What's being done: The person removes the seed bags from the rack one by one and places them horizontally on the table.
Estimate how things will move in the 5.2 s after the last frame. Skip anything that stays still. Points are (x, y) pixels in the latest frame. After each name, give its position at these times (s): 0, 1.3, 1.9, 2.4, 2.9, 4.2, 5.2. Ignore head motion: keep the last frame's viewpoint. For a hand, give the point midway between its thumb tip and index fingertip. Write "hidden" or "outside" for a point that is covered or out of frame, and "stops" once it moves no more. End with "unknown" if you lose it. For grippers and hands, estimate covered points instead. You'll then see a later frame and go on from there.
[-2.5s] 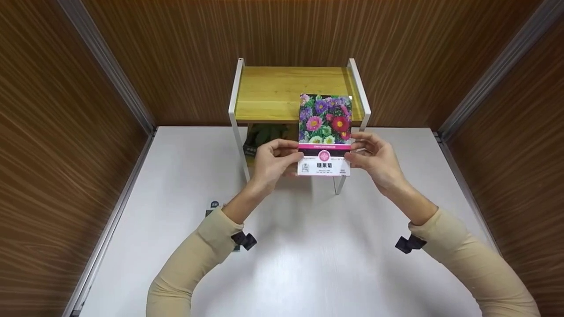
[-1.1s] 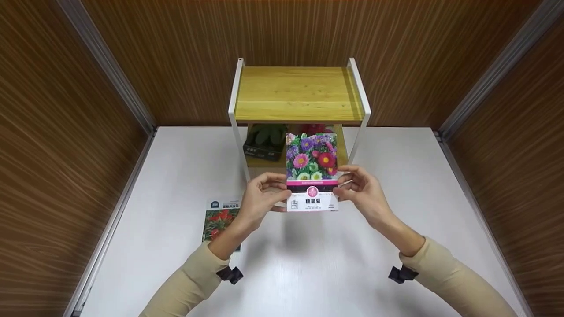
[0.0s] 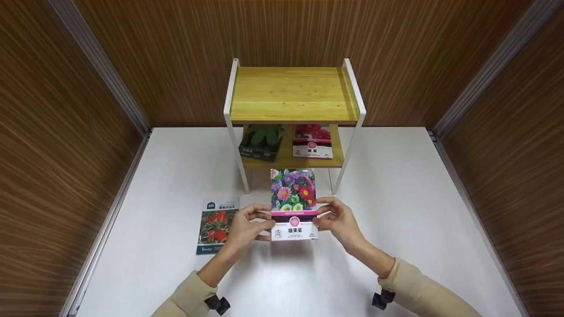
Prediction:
multicolored flower seed bag: (293, 204) (275, 219) (269, 221) (265, 222) stops
left hand: (279, 213) (262, 226) (257, 229) (252, 229) (251, 228) (252, 230) (255, 206)
right hand: (319, 209) (299, 222) (293, 225) (289, 228) (287, 228) (286, 229) (291, 212)

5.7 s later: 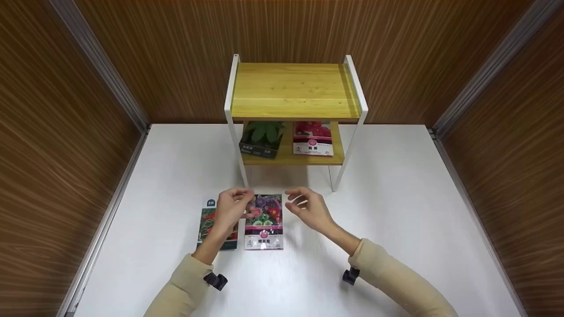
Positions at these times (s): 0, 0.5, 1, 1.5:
left hand: (259, 190) (260, 176) (260, 165) (261, 161)
right hand: (291, 197) (288, 182) (281, 169) (275, 161)

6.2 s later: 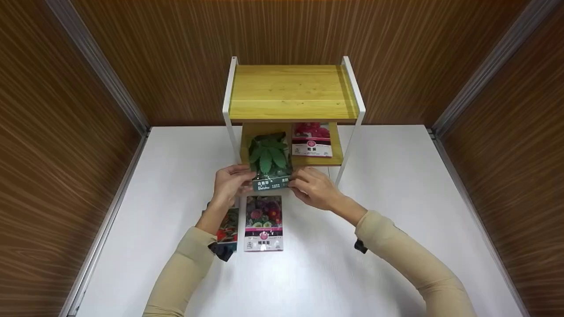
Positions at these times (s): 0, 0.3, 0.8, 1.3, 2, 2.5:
left hand: (258, 169) (259, 170) (259, 172) (258, 175) (258, 179) (259, 181)
right hand: (294, 185) (295, 187) (294, 189) (297, 180) (302, 172) (300, 172)

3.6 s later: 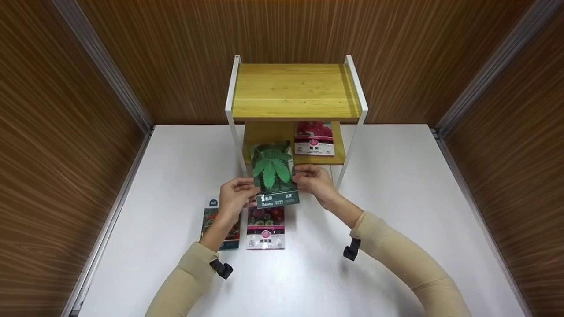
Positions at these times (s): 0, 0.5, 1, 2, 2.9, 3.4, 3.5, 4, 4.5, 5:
green leaf seed bag: (274, 174) (276, 178) (279, 183) (287, 192) (295, 204) (298, 209) (299, 209) (303, 212) (306, 213) (308, 214)
left hand: (262, 183) (264, 185) (266, 190) (273, 201) (282, 211) (286, 215) (287, 216) (291, 219) stops
right hand: (299, 172) (301, 175) (303, 182) (312, 193) (319, 204) (322, 208) (322, 208) (326, 211) stops

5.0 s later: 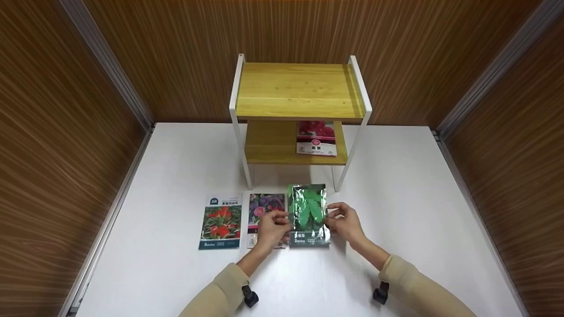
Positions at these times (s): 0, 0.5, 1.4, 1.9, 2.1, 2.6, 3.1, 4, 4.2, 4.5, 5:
left hand: (296, 219) (297, 219) (298, 221) (298, 222) (298, 222) (298, 222) (298, 222) (297, 213) (295, 210) (295, 204) (297, 190)
right hand: (330, 212) (331, 214) (332, 216) (332, 217) (332, 218) (333, 219) (333, 218) (333, 215) (335, 210) (334, 203) (331, 185)

